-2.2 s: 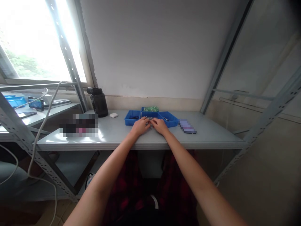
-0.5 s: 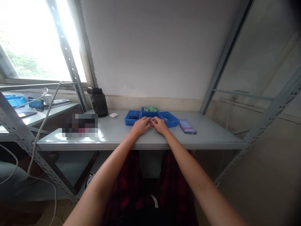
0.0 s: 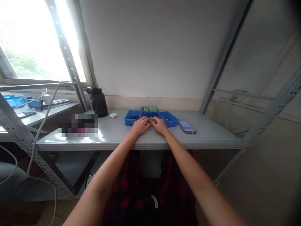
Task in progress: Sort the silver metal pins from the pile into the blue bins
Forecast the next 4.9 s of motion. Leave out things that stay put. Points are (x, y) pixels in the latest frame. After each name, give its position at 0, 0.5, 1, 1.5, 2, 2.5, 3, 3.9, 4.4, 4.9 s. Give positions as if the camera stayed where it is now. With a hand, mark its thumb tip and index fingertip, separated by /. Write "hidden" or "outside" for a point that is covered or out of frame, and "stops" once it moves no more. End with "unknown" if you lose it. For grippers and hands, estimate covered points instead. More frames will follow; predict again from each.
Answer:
silver metal pin: hidden hidden hidden hidden hidden (152, 121) (151, 121) (160, 112) (161, 112) hidden
right hand: (150, 121)/(151, 123) (149, 121)/(151, 125) (151, 121)/(152, 122) (149, 121)/(150, 125) (151, 121)/(151, 124) (151, 120)/(152, 124) (151, 122)/(151, 122) (157, 117)/(159, 110) (158, 116)/(164, 108) (153, 124)/(151, 124)

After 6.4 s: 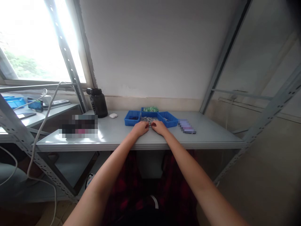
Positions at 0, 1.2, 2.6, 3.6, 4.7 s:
left hand: (147, 128)/(149, 128) (149, 123)/(151, 123) stops

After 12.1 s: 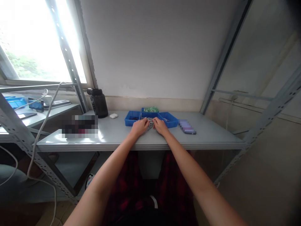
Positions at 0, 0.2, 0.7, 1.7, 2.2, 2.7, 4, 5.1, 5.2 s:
silver metal pin: hidden hidden hidden hidden hidden hidden (153, 120) (164, 111) (164, 111)
left hand: (149, 121)/(146, 124) (149, 122)/(147, 124) (149, 122)/(147, 125) (150, 122)/(148, 126) (150, 122)/(148, 125) (150, 122)/(148, 125) (149, 121)/(146, 124) (150, 127)/(150, 129) (150, 127)/(150, 129)
right hand: (153, 120)/(152, 123) (153, 120)/(152, 123) (153, 120)/(153, 124) (153, 119)/(153, 122) (153, 120)/(153, 123) (154, 119)/(153, 121) (153, 120)/(153, 124) (163, 111)/(161, 115) (163, 111)/(161, 115)

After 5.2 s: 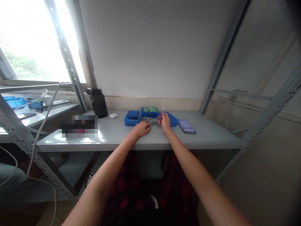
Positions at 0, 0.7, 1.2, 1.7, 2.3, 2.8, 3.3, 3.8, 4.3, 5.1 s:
right hand: (163, 111)/(161, 114) (165, 111)/(163, 114) (166, 111)/(163, 115) (147, 124)/(152, 129) (146, 133)/(149, 131) (151, 129)/(149, 129) (152, 126)/(151, 124) (153, 125)/(151, 123) stops

